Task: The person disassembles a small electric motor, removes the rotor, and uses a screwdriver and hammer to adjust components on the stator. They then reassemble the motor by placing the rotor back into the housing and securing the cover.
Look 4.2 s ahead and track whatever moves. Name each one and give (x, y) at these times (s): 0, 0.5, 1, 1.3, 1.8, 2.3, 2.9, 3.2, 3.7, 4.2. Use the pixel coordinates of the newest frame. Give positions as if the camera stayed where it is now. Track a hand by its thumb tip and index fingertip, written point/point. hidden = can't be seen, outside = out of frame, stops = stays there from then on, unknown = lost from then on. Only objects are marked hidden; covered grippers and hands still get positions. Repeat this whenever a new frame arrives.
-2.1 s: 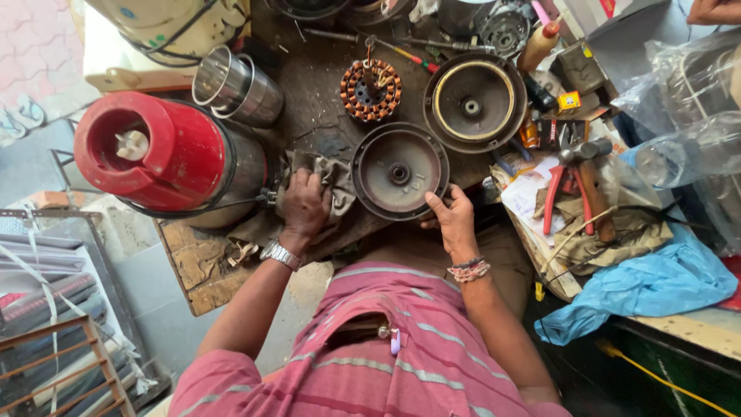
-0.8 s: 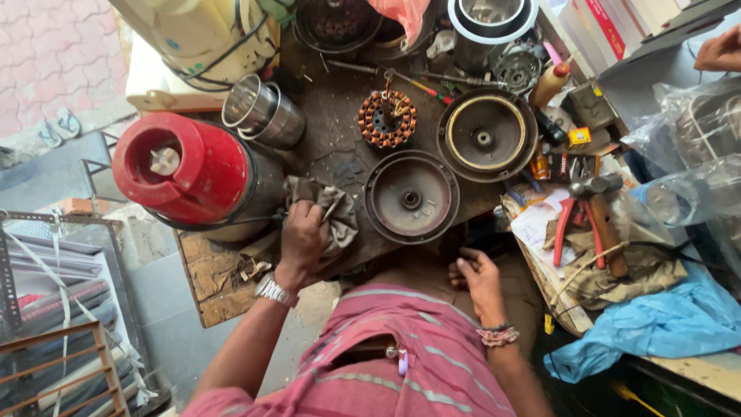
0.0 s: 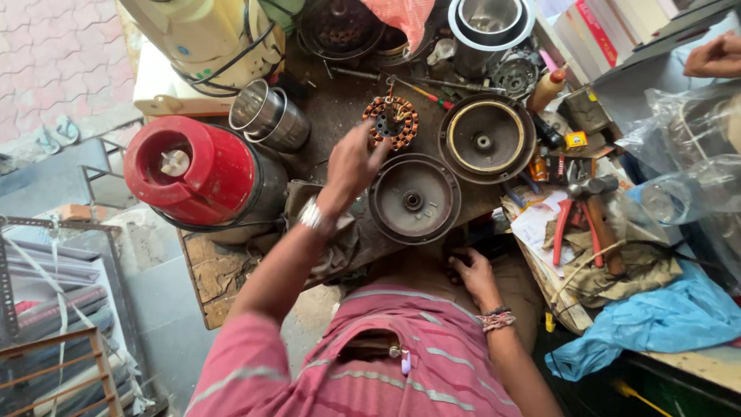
copper-wound stator with shaft: (391, 123) (396, 114) (441, 195) (472, 202) (486, 211) (460, 219) (452, 210) (433, 204) (426, 207) (425, 219)
lavender motor cover with dark interior: (413, 199) (413, 199) (413, 199) (413, 199) (415, 191) (404, 175) (418, 188) (412, 200) (424, 210) (425, 208)
left hand: (390, 141)/(373, 118) (390, 83)/(378, 98) (413, 148)/(416, 167) (398, 216)/(391, 230) (402, 220)/(399, 207) (391, 212)/(389, 199) (401, 224)/(400, 199) (388, 215)/(396, 205) (381, 216)/(391, 207) (411, 219)/(386, 186)
right hand: (451, 260)/(451, 253) (494, 251)/(497, 242) (447, 217)/(471, 159) (449, 221)/(498, 166) (451, 238)/(519, 176) (431, 250)/(482, 182) (427, 245)/(468, 170) (428, 249)/(424, 169) (469, 196)/(496, 169) (436, 221)/(456, 197)

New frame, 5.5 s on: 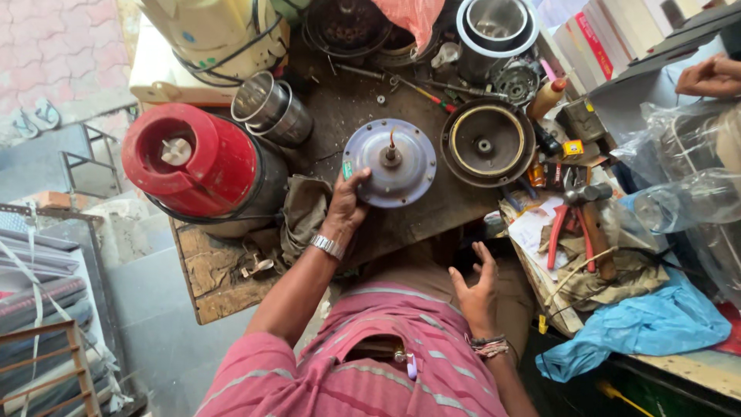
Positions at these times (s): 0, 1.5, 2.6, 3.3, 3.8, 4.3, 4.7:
dark motor housing with brass-colored ring: (487, 142) (487, 142) (487, 142) (500, 138) (502, 187) (477, 186) (477, 186)
dirty olive-grey rag: (304, 217) (324, 216) (331, 207) (331, 207) (331, 207) (315, 196) (315, 196)
left hand: (367, 170)/(364, 154) (328, 217)/(323, 214) (345, 211)/(334, 191) (347, 211)/(335, 192) (347, 211)/(338, 193) (360, 207)/(343, 182) (375, 201)/(350, 169)
right hand: (452, 269)/(480, 242) (450, 267)/(455, 255) (506, 212)/(513, 202) (503, 179)/(513, 167) (513, 227)/(529, 202) (510, 226)/(520, 214) (517, 160)/(529, 165)

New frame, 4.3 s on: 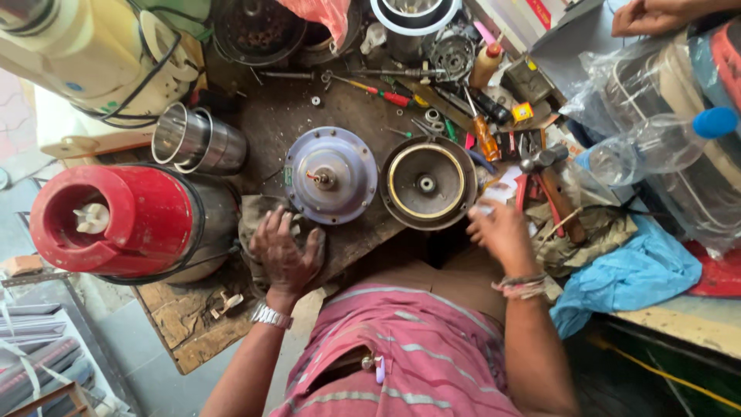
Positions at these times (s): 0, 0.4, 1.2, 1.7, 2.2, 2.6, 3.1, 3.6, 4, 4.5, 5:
copper-wound stator with shaft: (324, 178) (324, 178) (324, 178) (324, 178) (329, 162) stops
small flat pink blade tool: (469, 141) (469, 141) (465, 133) (467, 124) (369, 155) (359, 165) (351, 151) (345, 151) (346, 153) (352, 164) (352, 169)
left hand: (315, 231)/(289, 212) (328, 221)/(292, 197) (333, 223)/(293, 195) (349, 218)/(293, 171) (352, 199)/(298, 147) (352, 199)/(299, 145) stops
right hand: (469, 211)/(478, 195) (463, 140)/(477, 142) (476, 132)/(478, 131) (468, 120)/(472, 117) (381, 155)/(373, 144) (369, 172)/(363, 162) (355, 153)/(356, 143) (350, 153)/(346, 142) (351, 155)/(349, 147) (351, 163)/(354, 155) (350, 169)/(353, 160)

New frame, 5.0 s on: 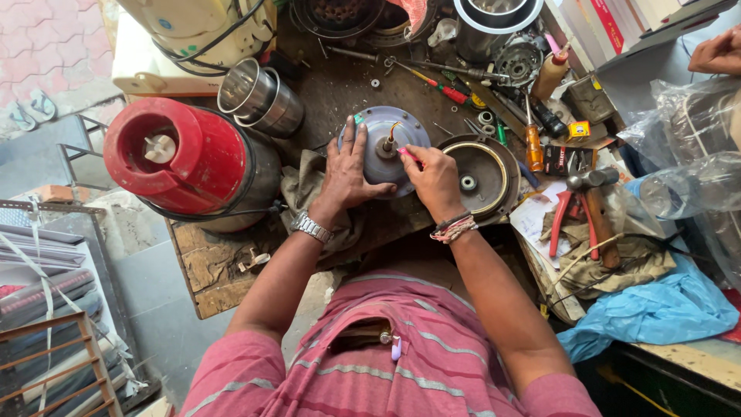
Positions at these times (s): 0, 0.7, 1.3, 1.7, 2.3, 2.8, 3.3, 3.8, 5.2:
right hand: (402, 156)/(407, 147) (403, 154)/(407, 146) (416, 150)/(418, 147) (410, 157)/(411, 150) (408, 168)/(408, 156) (402, 163)/(403, 154) stops

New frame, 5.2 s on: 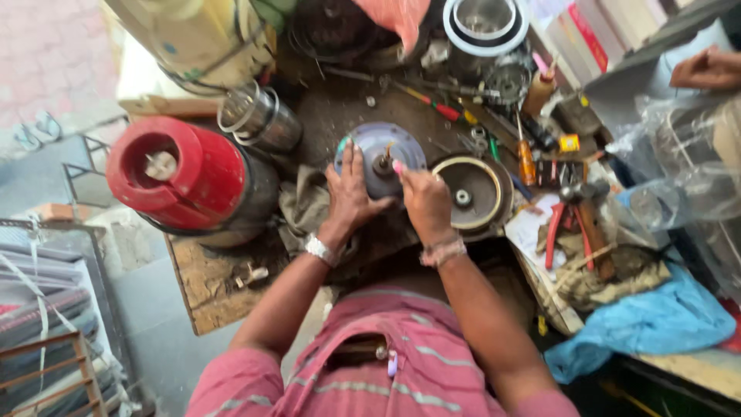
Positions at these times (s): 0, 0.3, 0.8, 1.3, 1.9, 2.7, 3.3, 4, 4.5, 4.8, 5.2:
copper-wound stator with shaft: (383, 162) (382, 158) (383, 166) (379, 166) (367, 160) (387, 165) stops
left hand: (390, 202)/(354, 144) (390, 203)/(353, 147) (391, 209)/(353, 149) (385, 210)/(347, 159) (386, 201)/(360, 142) (400, 199)/(374, 145) (400, 198)/(375, 142) (386, 202)/(365, 135) stops
right hand: (401, 173)/(400, 169) (401, 174)/(398, 166) (396, 175)/(393, 166) (398, 178)/(396, 168) (400, 179)/(399, 169) (400, 176)/(400, 168) (398, 178)/(396, 169) (396, 169)/(394, 161) (398, 176)/(395, 166) (396, 180)/(394, 174) (413, 173)/(416, 164)

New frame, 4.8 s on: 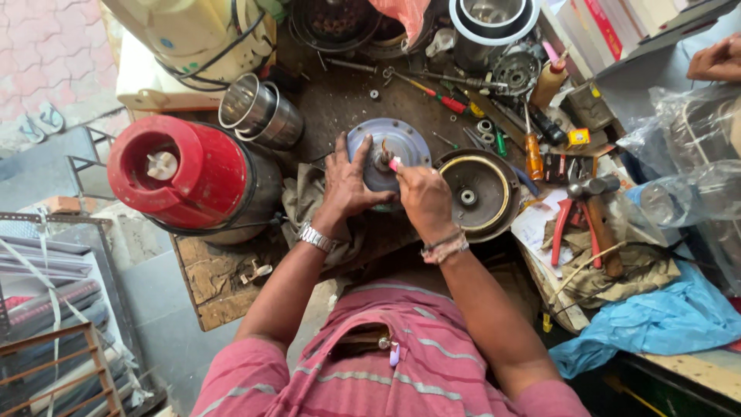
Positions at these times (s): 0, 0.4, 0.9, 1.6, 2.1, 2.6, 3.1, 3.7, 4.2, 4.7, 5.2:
small flat pink blade tool: (396, 166) (412, 160) (404, 168) (401, 167) (398, 151) (403, 165) (401, 156) (397, 151) (399, 157) (398, 170) (398, 169)
right hand: (397, 176)/(395, 169) (414, 168)/(417, 159) (410, 175)/(413, 165) (402, 173)/(402, 166) (404, 168)/(401, 161) (404, 167)/(404, 162) (404, 167)/(403, 160) (404, 166)/(403, 160) (402, 167)/(402, 159) (403, 178)/(405, 167) (403, 178)/(403, 170)

